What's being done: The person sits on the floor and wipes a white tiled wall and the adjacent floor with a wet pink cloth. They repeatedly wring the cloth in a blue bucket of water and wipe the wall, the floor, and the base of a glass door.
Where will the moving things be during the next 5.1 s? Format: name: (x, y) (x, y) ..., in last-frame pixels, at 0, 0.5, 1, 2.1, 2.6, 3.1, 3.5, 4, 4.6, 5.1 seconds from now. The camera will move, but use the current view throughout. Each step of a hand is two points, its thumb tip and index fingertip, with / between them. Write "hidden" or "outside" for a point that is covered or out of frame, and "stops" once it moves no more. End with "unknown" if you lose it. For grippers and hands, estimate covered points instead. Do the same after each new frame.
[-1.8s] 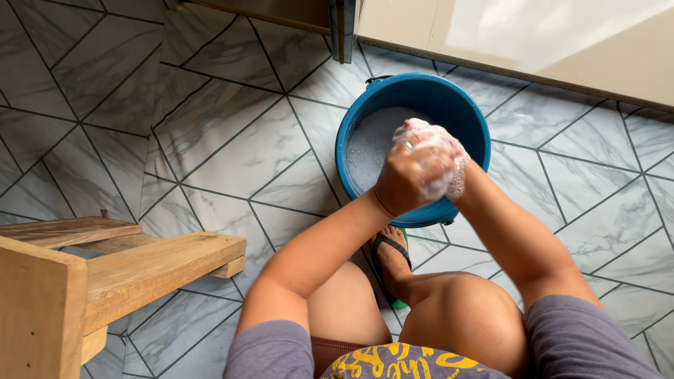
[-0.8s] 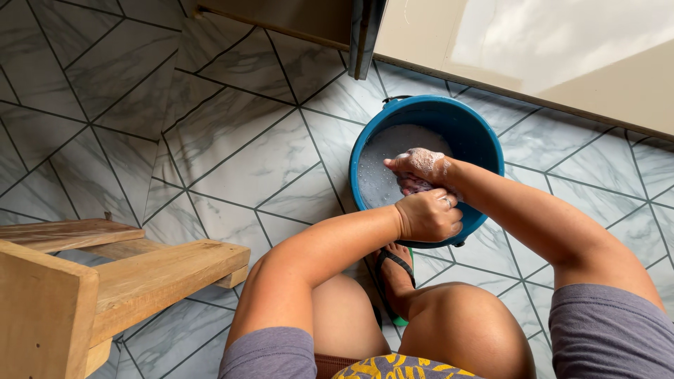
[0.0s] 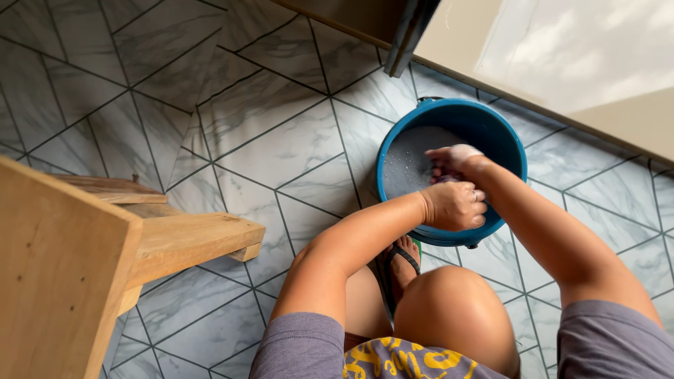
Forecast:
pink checkered cloth: (444, 174) (421, 111) (327, 100) (319, 20) outside outside outside outside outside outside
left hand: (475, 216)/(470, 212) (391, 76)/(391, 79) (300, 114)/(287, 109) (277, 40)/(270, 41) (307, 61)/(274, 42) (312, 6)/outside outside outside (234, 63)/(181, 87) (232, 57)/(177, 80)
right hand: (429, 149)/(438, 163) (449, 77)/(411, 91) (357, 80)/(362, 64) outside outside (343, 9)/outside outside outside outside outside

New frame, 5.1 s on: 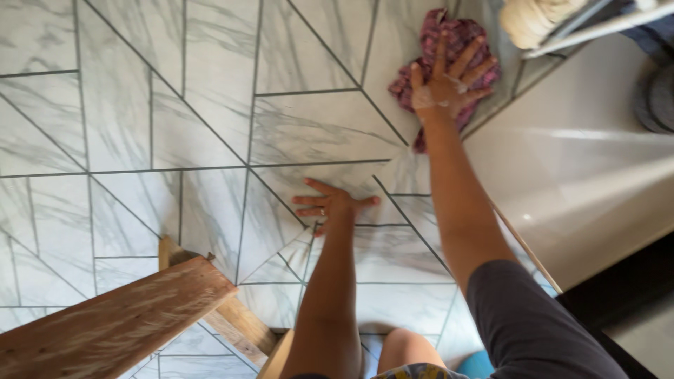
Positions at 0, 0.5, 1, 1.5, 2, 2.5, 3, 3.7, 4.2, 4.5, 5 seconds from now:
pink checkered cloth: (444, 65) (327, 104) (280, 104) (364, 8) (314, 72) (389, 130) (435, 209) (420, 109) (397, 119) (455, 60) (401, 73)
left hand: (379, 195)/(302, 181) (375, 195)/(301, 179) (364, 184)/(300, 179) (377, 194)/(303, 173) (370, 188)/(307, 176) (370, 190)/(303, 174) (377, 196)/(302, 174) stops
right hand: (398, 67)/(426, 36) (327, 141)/(323, 103) (267, 146)/(254, 106) (305, 67)/(308, 17) (317, 120)/(309, 75) (361, 160)/(380, 119) (396, 230)/(413, 204) (392, 112)/(420, 87) (370, 122)/(401, 94) (413, 54)/(457, 31) (361, 102)/(369, 69)

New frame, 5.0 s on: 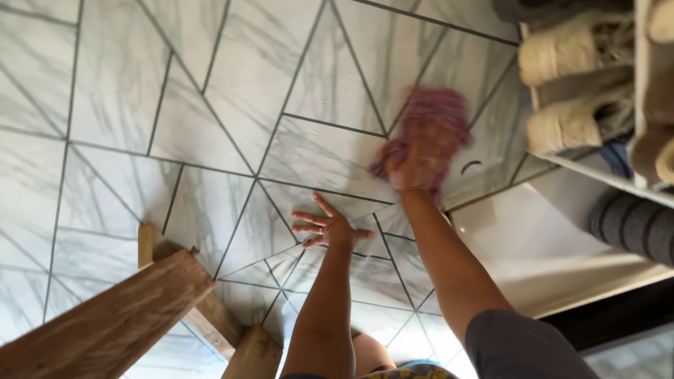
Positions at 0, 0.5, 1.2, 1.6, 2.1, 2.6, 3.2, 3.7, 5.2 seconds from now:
pink checkered cloth: (428, 135) (421, 112) (423, 115) (423, 114) outside (453, 43) outside outside outside
left hand: (374, 230)/(309, 195) (375, 231)/(313, 196) (267, 41)/(218, 34) (256, 22)/(207, 26) (251, 23)/(204, 27) (244, 26)/(206, 30) (245, 28)/(204, 27) (253, 33)/(208, 30) outside
right hand: (384, 147)/(400, 120) (378, 125)/(411, 95) (382, 132)/(413, 101) (383, 132)/(411, 103) outside outside (294, 34)/outside outside outside

